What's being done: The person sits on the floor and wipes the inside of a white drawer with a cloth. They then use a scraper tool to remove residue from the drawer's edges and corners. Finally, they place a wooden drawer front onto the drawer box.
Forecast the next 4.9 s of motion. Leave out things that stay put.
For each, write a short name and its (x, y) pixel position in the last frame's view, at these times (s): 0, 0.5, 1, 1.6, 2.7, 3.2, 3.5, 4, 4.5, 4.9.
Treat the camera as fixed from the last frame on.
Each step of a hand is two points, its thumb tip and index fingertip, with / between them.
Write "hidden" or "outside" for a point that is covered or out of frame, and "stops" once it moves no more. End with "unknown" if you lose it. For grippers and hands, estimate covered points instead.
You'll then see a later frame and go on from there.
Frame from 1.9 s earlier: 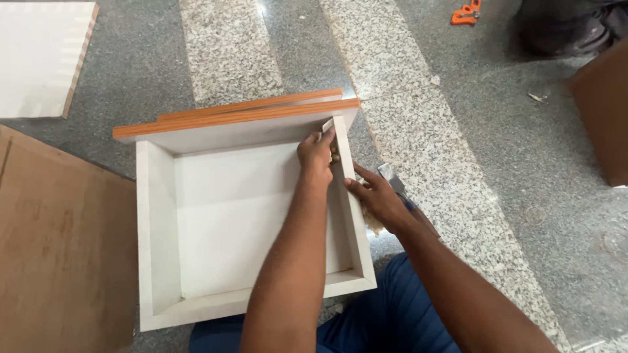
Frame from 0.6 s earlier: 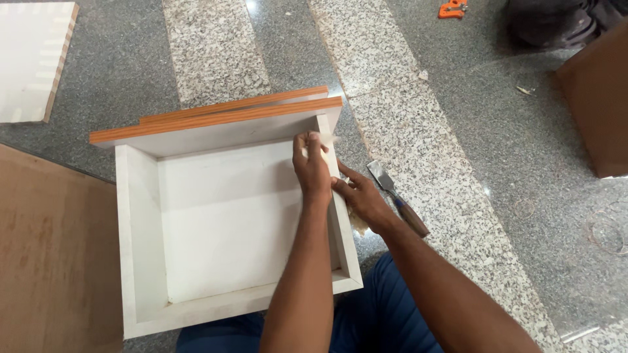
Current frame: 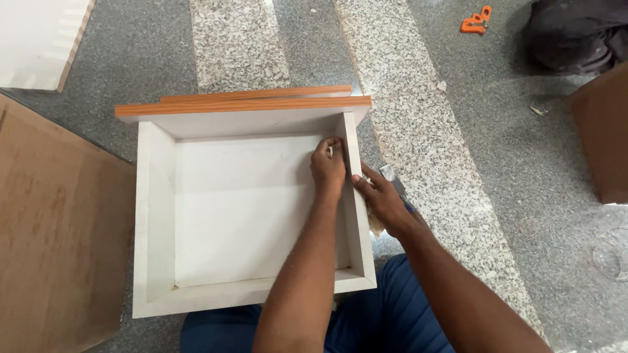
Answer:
white drawer with wooden front: (249, 204) (249, 202) (250, 203) (250, 209) (264, 239) (264, 239) (264, 239) (266, 224) stops
small white cloth scrap: (331, 151) (334, 147) (336, 150) (324, 171) hidden hidden hidden hidden hidden hidden
left hand: (338, 144)/(341, 142) (341, 142)/(339, 143) (334, 134)/(339, 144) (338, 166)/(333, 163) outside/(384, 322) outside/(332, 303) (369, 347)/(358, 320) (303, 302)/(296, 284) (312, 305)/(303, 289) (313, 311)/(307, 293)
right hand: (354, 178)/(352, 165) (354, 177)/(352, 162) (352, 177)/(353, 160) (347, 150)/(345, 139) (405, 297)/(353, 270) outside/(341, 344) (444, 292)/(422, 299) (462, 332)/(465, 315) (426, 246)/(433, 231) (407, 241)/(420, 221)

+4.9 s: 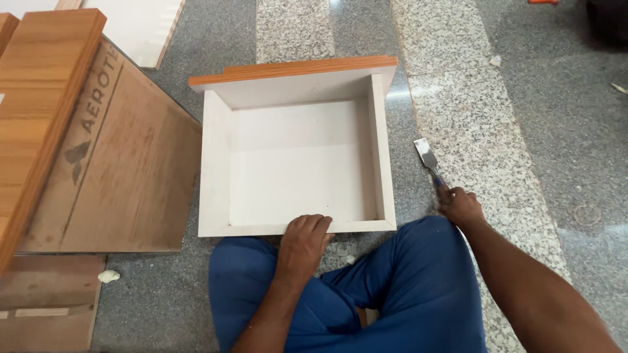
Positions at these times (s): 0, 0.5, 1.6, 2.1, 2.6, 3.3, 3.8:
white drawer with wooden front: (297, 152) (292, 157) (288, 149) (282, 150) (286, 153) (287, 157) (291, 155)
chisel scraper with wooden handle: (437, 177) (442, 175) (378, 260) (407, 272) (407, 272) (404, 262) (393, 264)
left hand: (334, 237)/(330, 221) (342, 237)/(334, 224) (381, 281)/(365, 241) (416, 303)/(393, 260) (412, 293)/(393, 253) (410, 281)/(392, 242) (396, 290)/(381, 241)
right hand: (438, 208)/(454, 190) (444, 195)/(449, 202) (391, 188)/(395, 167) (383, 221)/(389, 218) (387, 219)/(394, 224) (383, 211)/(392, 213) (400, 197)/(397, 195)

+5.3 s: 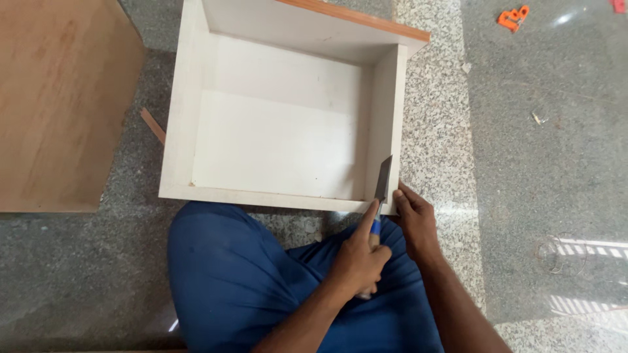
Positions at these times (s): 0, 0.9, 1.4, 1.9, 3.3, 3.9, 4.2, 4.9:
chisel scraper with wooden handle: (376, 226) (376, 210) (359, 186) (367, 238) (385, 212) (383, 195) (382, 183) (383, 142)
left hand: (385, 251)/(371, 200) (384, 238)/(371, 185) (371, 195)/(351, 166) (381, 228)/(365, 197) (395, 199)/(387, 168) (394, 178)/(386, 151) (394, 166)/(388, 139) (396, 127)/(390, 103)
right hand: (398, 192)/(393, 181) (402, 162)/(394, 152) (383, 160)/(404, 140) (408, 114)/(404, 108) (418, 141)/(391, 145) (411, 141)/(387, 154) (412, 138)/(386, 153) (405, 135)/(385, 141)

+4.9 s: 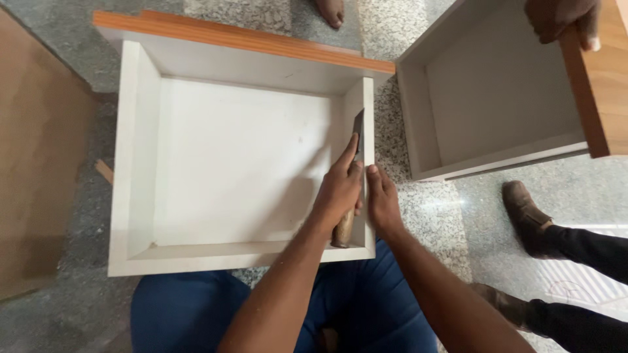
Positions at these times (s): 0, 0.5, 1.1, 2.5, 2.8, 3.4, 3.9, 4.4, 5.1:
white drawer with wooden front: (245, 155) (241, 155) (243, 156) (245, 149) (250, 157) (257, 169) (258, 187) stops
chisel scraper with wooden handle: (351, 176) (355, 159) (361, 152) (288, 209) (283, 213) (279, 219) (296, 317) (251, 334) (229, 350)
left hand: (362, 162)/(354, 134) (363, 146)/(356, 115) (368, 137)/(358, 110) (297, 199)/(276, 168) (291, 199)/(269, 173) (288, 205)/(268, 178) (311, 305)/(326, 272) (268, 326)/(264, 293) (244, 335)/(230, 302)
right hand: (373, 167)/(355, 171) (371, 171)/(359, 185) (374, 173)/(364, 160) (372, 114)/(353, 105) (376, 171)/(358, 156) (375, 265)/(347, 255) (332, 226)/(322, 217) (409, 215)/(390, 223) (349, 265)/(379, 217)

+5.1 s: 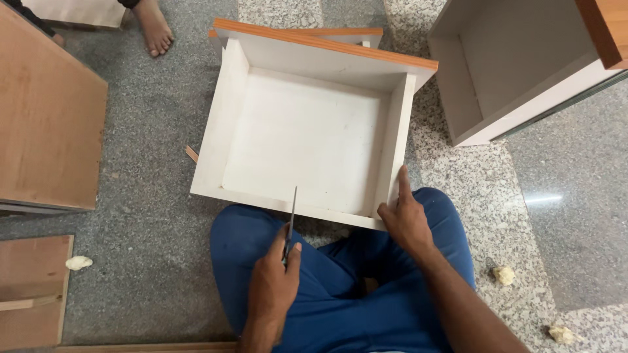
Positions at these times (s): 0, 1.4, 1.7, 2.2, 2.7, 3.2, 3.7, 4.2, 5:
white drawer with wooden front: (306, 129) (312, 131) (313, 133) (320, 128) (323, 125) (330, 127) (322, 125) (326, 128) (329, 123)
chisel scraper with wooden handle: (286, 257) (277, 248) (271, 250) (275, 254) (276, 246) (265, 253) (298, 240) (345, 236) (357, 231)
left hand: (296, 244)/(286, 225) (290, 236)/(280, 217) (281, 239)/(275, 222) (285, 242)/(280, 229) (287, 235)/(283, 227) (272, 240)/(265, 221) (288, 212)/(293, 209) (242, 185)/(220, 165) (286, 196)/(267, 173)
right hand: (384, 208)/(411, 168) (356, 232)/(352, 214) (353, 230)/(347, 212) (378, 213)/(373, 196) (359, 213)/(356, 188) (342, 209)/(341, 195) (328, 256)/(328, 224) (344, 263)/(339, 245) (354, 256)/(358, 249)

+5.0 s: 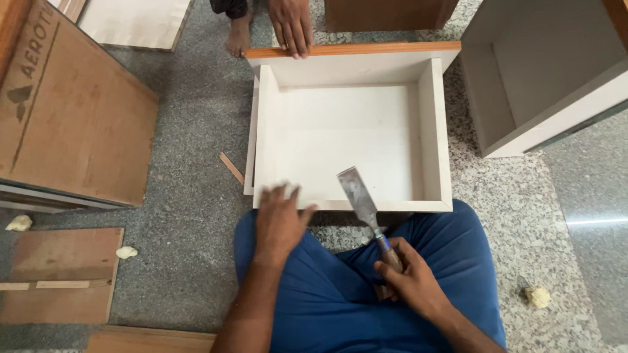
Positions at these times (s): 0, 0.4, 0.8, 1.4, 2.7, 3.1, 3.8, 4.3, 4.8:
white drawer with wooden front: (351, 132) (350, 132) (350, 132) (344, 115) (379, 163) (389, 157) (368, 220) (376, 227) (492, 291)
chisel scraper with wooden handle: (380, 238) (406, 230) (427, 219) (467, 131) hidden outside outside outside hidden
left hand: (310, 203)/(292, 180) (316, 211)/(309, 198) (314, 213)/(308, 193) (279, 148)/(249, 131) (262, 221)/(248, 205) (20, 259)/(144, 166) (52, 90)/(86, 102) (12, 157)/(68, 139) (46, 215)/(128, 183)
right hand: (376, 263)/(380, 256) (398, 255)/(402, 246) (416, 242)/(416, 231) (450, 146)/(478, 111) (512, 187)/(516, 178) (563, 195)/(579, 182) (543, 260)/(559, 238) outside outside

